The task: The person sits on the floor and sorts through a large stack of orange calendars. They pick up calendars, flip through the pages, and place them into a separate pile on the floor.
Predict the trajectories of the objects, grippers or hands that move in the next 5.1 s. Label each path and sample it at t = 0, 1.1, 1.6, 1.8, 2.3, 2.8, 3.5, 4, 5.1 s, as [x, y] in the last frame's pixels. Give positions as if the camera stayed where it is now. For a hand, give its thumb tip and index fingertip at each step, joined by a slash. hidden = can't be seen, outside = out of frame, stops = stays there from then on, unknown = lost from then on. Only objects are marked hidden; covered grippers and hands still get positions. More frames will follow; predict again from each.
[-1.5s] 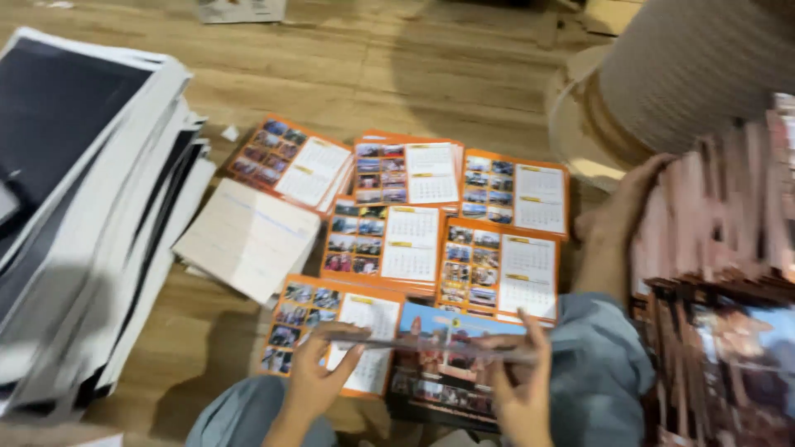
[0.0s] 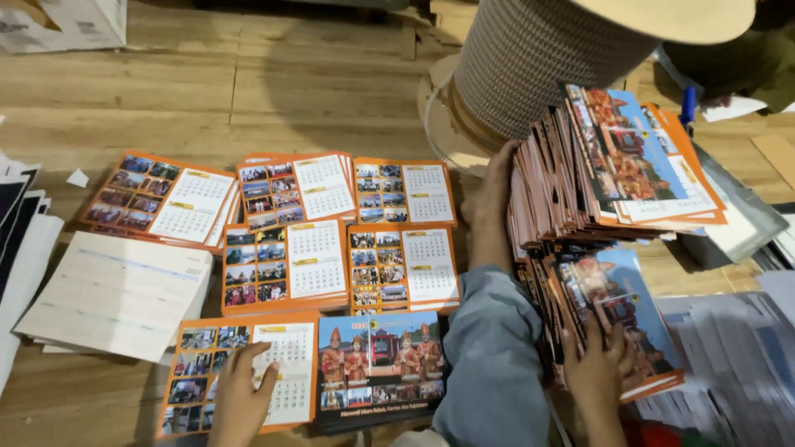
calendar page set with blue cover: [619, 320] [615, 296] stops
calendar page set with blue cover: [380, 365] [379, 355] [416, 231] [406, 258] [410, 262] [458, 218] [511, 210] [460, 202] [241, 365]
orange calendar sheet: [402, 192] [402, 192] [402, 192] [402, 192] [402, 192] [402, 192] [402, 192] [396, 212] hidden
left hand: [274, 365]/[270, 346] [288, 370]/[276, 341] [351, 317]/[365, 285] [350, 309]/[362, 296] [371, 286]/[376, 276] [323, 212]/[309, 207] [361, 228]/[377, 222] [397, 244]/[398, 239] [215, 417]/[226, 408]
right hand: [565, 333]/[589, 317] [387, 382]/[401, 387] [436, 286]/[425, 272] [417, 298]/[399, 284] [390, 300]/[399, 282] [452, 254]/[457, 252] [503, 243]/[514, 241] [466, 252]/[464, 233] [268, 406]/[250, 383]

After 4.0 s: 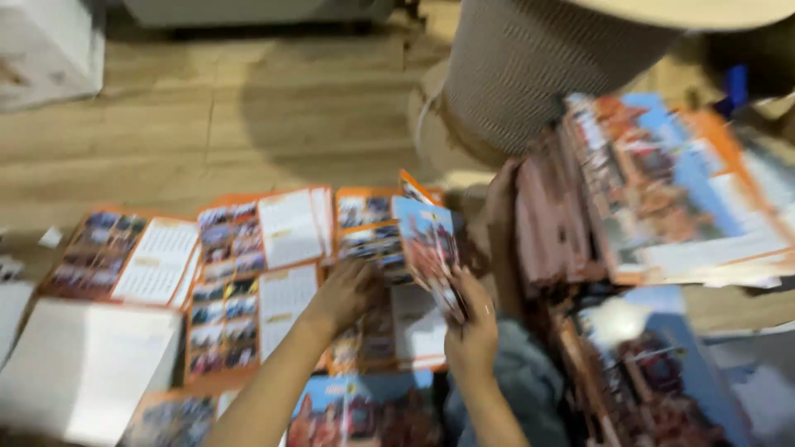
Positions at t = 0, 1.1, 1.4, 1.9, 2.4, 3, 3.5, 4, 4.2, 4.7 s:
calendar page set with blue cover: [431, 255] [216, 439] [194, 438] [409, 287] [410, 286] [319, 380] [294, 377] [314, 311] [310, 358] [310, 349]
orange calendar sheet: [258, 232] [258, 232] [258, 232] [258, 232] [258, 232] [258, 232] [257, 226] [229, 241] [229, 241] [246, 236]
left hand: [380, 287]/[380, 282] outside outside [239, 374]/[232, 330] [214, 370]/[230, 368] [257, 332]/[258, 334] [242, 266]/[247, 260] [297, 373]/[302, 366] [282, 372]/[278, 379] [235, 275]/[225, 255]
right hand: [456, 301]/[452, 278] outside outside/[233, 440] [422, 338]/[429, 337] [426, 335]/[438, 332] [336, 411]/[336, 389] [488, 140]/[488, 150] [483, 158]/[472, 141] [485, 161]/[480, 153] [471, 152]/[472, 146]

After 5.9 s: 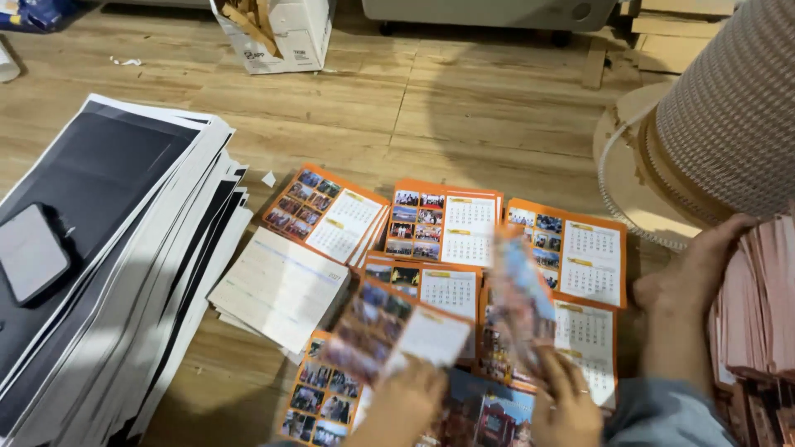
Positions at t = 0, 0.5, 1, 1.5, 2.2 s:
calendar page set with blue cover: [522, 298] [440, 384] [421, 397] [440, 392] [479, 369]
left hand: [433, 389]/[431, 385] [328, 342]/[347, 344] [376, 376]/[351, 355] [371, 397]/[374, 383] [290, 348]/[294, 340]
right hand: [545, 386]/[538, 347] outside/[419, 398] outside/[422, 406] [504, 411]/[507, 381] [512, 385]/[539, 369]

